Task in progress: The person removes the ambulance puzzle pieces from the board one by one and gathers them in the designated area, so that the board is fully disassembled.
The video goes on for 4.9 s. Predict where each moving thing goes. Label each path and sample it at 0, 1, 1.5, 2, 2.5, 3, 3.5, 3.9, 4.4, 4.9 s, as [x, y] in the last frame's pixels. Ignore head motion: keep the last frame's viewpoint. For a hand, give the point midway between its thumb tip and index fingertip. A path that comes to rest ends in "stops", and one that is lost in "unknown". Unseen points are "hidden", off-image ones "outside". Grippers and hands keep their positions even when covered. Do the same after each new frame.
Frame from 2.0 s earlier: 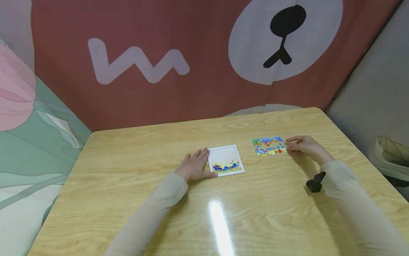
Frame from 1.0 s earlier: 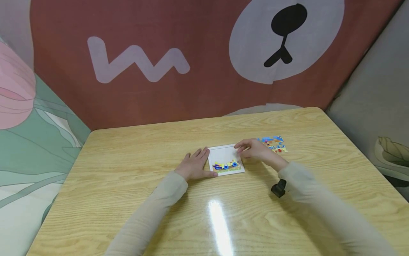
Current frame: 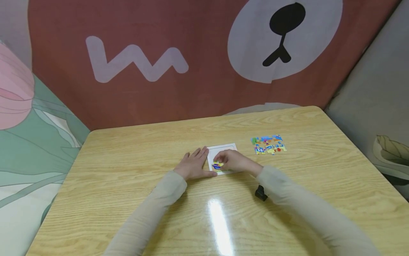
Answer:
yellow puzzle piece with dark blue stripe: [217, 166] [217, 165] [216, 166] [217, 166] [222, 160] [239, 153] [256, 147] [262, 148] [265, 154] [264, 159]
right hand: [219, 166] [219, 166] [219, 167] [218, 164] [225, 157] [242, 151] [258, 143] [265, 145] [268, 151] [267, 154]

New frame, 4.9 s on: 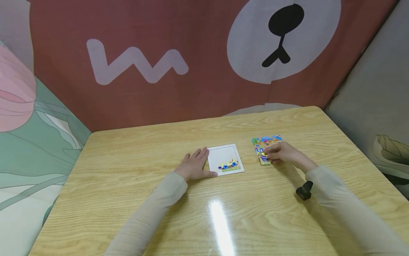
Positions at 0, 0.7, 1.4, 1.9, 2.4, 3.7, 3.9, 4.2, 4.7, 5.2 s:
right hand: [267, 154] [267, 156] [267, 156] [267, 153] [252, 149] [229, 164] [229, 165] stops

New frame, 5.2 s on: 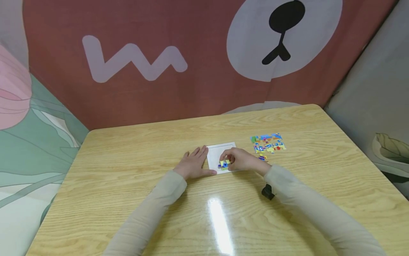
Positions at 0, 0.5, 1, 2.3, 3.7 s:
yellow puzzle piece with wheel and blue tab: [224, 164] [225, 164] [228, 163] [257, 149] [274, 154]
right hand: [226, 166] [227, 164] [231, 162] [263, 146] [280, 151]

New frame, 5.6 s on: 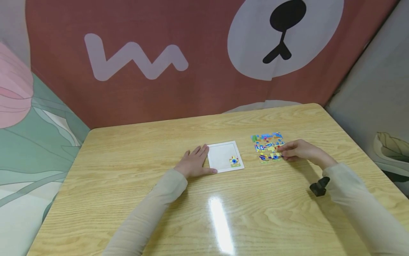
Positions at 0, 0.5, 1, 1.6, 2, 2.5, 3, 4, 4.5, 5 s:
yellow corner puzzle piece with blue wheel: [235, 161] [235, 161] [235, 161] [235, 161] [235, 161] [234, 162] [234, 161] [234, 160] [242, 152] [260, 147]
right hand: [282, 152] [275, 141] [250, 147] [238, 158] [236, 161] [236, 163] [236, 163] [237, 157] [246, 149] [265, 143]

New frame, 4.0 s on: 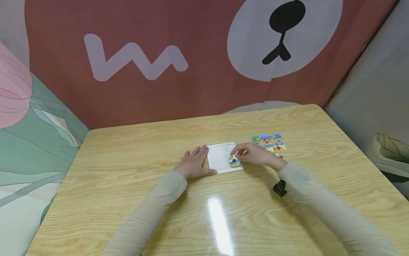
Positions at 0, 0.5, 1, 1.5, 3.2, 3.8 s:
yellow corner puzzle piece with blue wheel: [234, 161] [241, 153] [260, 147] [278, 147] [286, 155] [285, 155]
right hand: [236, 158] [246, 150] [264, 143] [282, 143] [291, 151] [292, 151]

